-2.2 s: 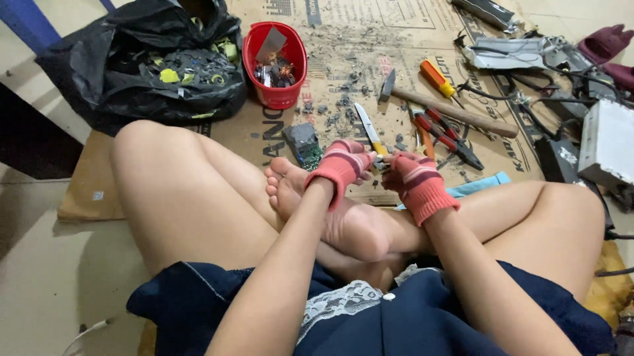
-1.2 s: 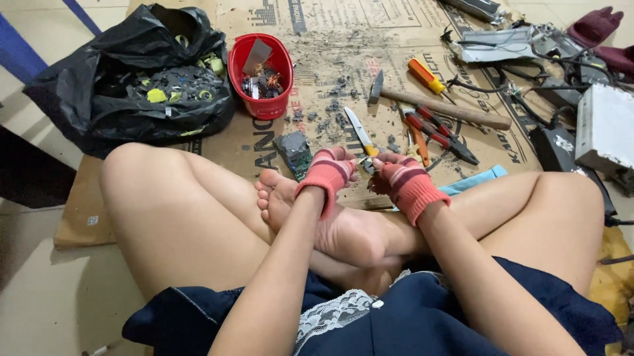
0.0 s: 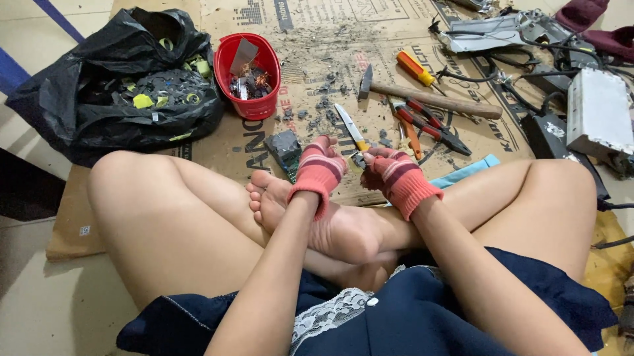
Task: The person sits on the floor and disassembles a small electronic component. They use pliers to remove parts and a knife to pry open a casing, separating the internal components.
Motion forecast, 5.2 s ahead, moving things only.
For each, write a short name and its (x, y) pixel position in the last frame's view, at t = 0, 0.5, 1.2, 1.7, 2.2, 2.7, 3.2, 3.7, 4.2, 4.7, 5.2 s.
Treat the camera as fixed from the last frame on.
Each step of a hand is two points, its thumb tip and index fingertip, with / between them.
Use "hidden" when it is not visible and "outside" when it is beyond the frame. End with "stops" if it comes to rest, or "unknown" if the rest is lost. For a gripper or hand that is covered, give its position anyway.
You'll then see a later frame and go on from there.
small yellow-taped transformer: (360, 159) (359, 161) (362, 160) (361, 156) (377, 136) (358, 140) (350, 147) (350, 148) (349, 153) (336, 151) (334, 152)
left hand: (336, 141)/(328, 142) (361, 150)/(342, 149) (362, 164)/(341, 159) (357, 160)/(341, 154) (373, 154)/(358, 146) (365, 156)/(348, 135) (349, 158)/(342, 145) (356, 160)/(346, 143) (347, 150)/(343, 150) (339, 158)/(334, 146) (325, 144)/(319, 137)
right hand: (367, 154)/(368, 152) (367, 154)/(367, 152) (365, 154)/(367, 147) (367, 152)/(370, 147) (389, 140)/(391, 136) (365, 147)/(373, 134) (367, 160)/(367, 138) (368, 149)/(365, 144) (361, 156)/(362, 153) (361, 138)/(352, 147) (370, 142)/(351, 135)

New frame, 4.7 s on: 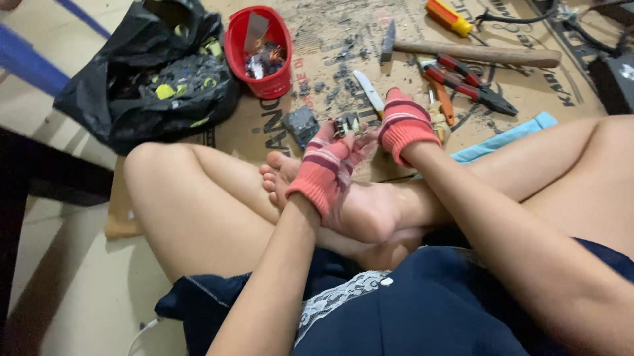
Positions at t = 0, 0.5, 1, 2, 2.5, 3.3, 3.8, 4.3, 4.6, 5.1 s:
knife with yellow handle: (379, 107) (370, 101) (339, 132) (367, 108) (346, 134) (333, 124) (335, 122) (338, 119) (329, 123) (391, 92)
left hand: (350, 132)/(346, 118) (334, 118)/(330, 111) (317, 118)/(326, 111) (339, 125)/(331, 116) (343, 121)/(336, 112) (343, 120)/(339, 107) (336, 125)/(335, 113) (311, 130)/(327, 121) (327, 123)/(323, 115) (334, 127)/(328, 102)
right hand: (373, 107)/(365, 117) (380, 112)/(361, 106) (353, 134)/(346, 100) (380, 103)/(368, 104) (353, 126)/(357, 109) (355, 130)/(351, 106) (350, 132)/(350, 102) (345, 124)/(346, 100) (338, 131)/(338, 113) (400, 102)/(406, 79)

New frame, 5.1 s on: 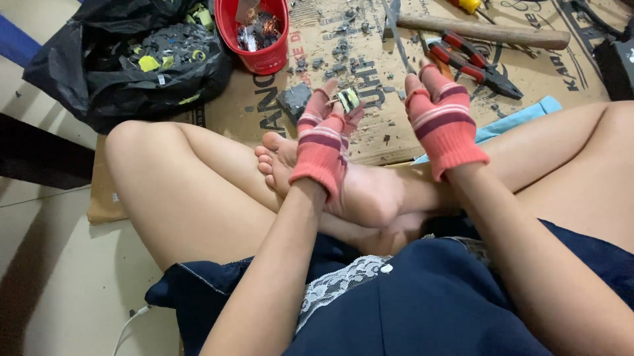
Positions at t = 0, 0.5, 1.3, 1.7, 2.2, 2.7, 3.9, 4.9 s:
small yellow-taped transformer: (348, 99) (348, 100) (352, 96) (353, 101) (341, 96) (278, 89) (315, 95) (323, 111)
knife with yellow handle: (408, 67) (388, 98) (354, 98) (359, 95) (337, 104) (274, 101) (316, 108) (333, 104)
left hand: (338, 106)/(333, 79) (333, 98)/(335, 86) (338, 97)/(336, 92) (340, 104)/(345, 100) (331, 89)/(331, 95) (273, 94)/(284, 90) (303, 99)/(313, 99) (314, 103)/(318, 101)
right hand: (412, 82)/(419, 58) (384, 104)/(371, 97) (359, 120)/(360, 92) (367, 110)/(364, 90) (339, 119)/(335, 97) (279, 115)/(279, 90) (311, 116)/(320, 94) (325, 114)/(328, 101)

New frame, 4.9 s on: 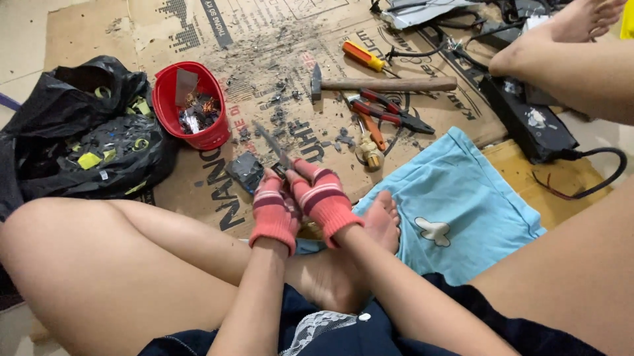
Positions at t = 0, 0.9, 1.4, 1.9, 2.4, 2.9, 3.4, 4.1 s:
knife with yellow handle: (289, 165) (277, 166) (284, 175) (267, 175) (274, 180) (275, 174) stops
left hand: (271, 165)/(275, 162) (272, 171)/(264, 169) (272, 171)/(269, 168) (268, 176)/(270, 171) (268, 181)/(276, 181) (271, 177)/(281, 175) (263, 168)/(267, 179) (252, 169)/(272, 171)
right hand: (283, 176)/(284, 163) (282, 174)/(277, 173) (286, 172)/(286, 165) (276, 184)/(275, 172) (277, 183)/(278, 175) (288, 164)/(291, 168) (269, 176)/(283, 169) (279, 178)/(283, 170)

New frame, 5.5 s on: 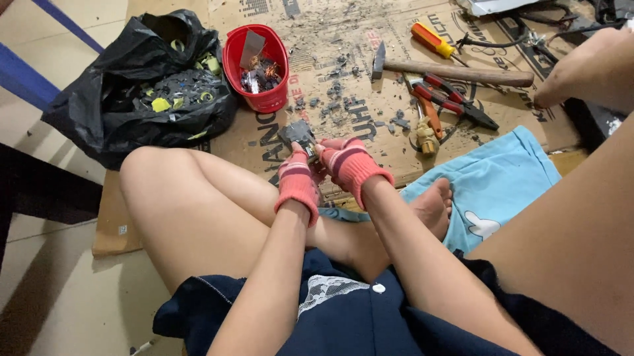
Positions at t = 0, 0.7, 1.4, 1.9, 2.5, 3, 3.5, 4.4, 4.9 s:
knife with yellow handle: (317, 146) (315, 143) (318, 146) (314, 138) (316, 140) (318, 143) (317, 144) (349, 157) (395, 121)
left hand: (290, 143)/(307, 149) (305, 136)/(293, 149) (307, 138)/(300, 141) (306, 133)/(301, 133) (304, 138)/(300, 136) (307, 138)/(302, 139) (305, 141)/(313, 147) (316, 156)/(311, 150) (307, 144)/(294, 155)
right hand: (319, 147)/(315, 144) (320, 148)/(313, 162) (323, 147)/(321, 154) (320, 141)/(319, 149) (320, 138)/(318, 140) (321, 140)/(316, 146) (316, 145)/(313, 149) (346, 161)/(350, 153) (366, 136)/(375, 129)

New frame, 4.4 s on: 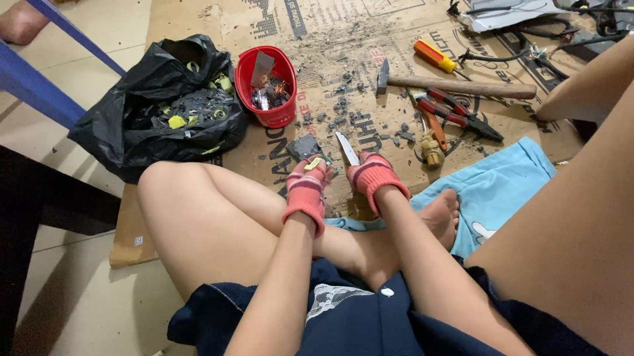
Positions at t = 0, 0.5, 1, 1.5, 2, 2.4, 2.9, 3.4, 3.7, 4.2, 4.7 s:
small yellow-taped transformer: (314, 164) (310, 161) (326, 166) (338, 154) (343, 161) (336, 162) (334, 165) (331, 172) (337, 164) (338, 147) (349, 145)
knife with yellow handle: (355, 163) (399, 127) (386, 134) stops
left hand: (323, 162)/(318, 157) (313, 151)/(301, 162) (319, 155)/(321, 159) (338, 151)/(337, 147) (336, 155)/(330, 157) (327, 154)/(324, 159) (337, 158)/(332, 164) (309, 155)/(317, 155) (324, 160)/(327, 159) (347, 161)/(338, 143) (355, 158)/(338, 160)
right hand: (352, 166)/(355, 159) (371, 143)/(379, 135) (333, 165)/(329, 168) (348, 149)/(342, 150) (347, 152)/(352, 167) (332, 148)/(338, 158) (330, 153)/(337, 161) (337, 173)/(339, 164) (343, 157)/(337, 149) (344, 140)/(341, 133) (364, 150)/(358, 146)

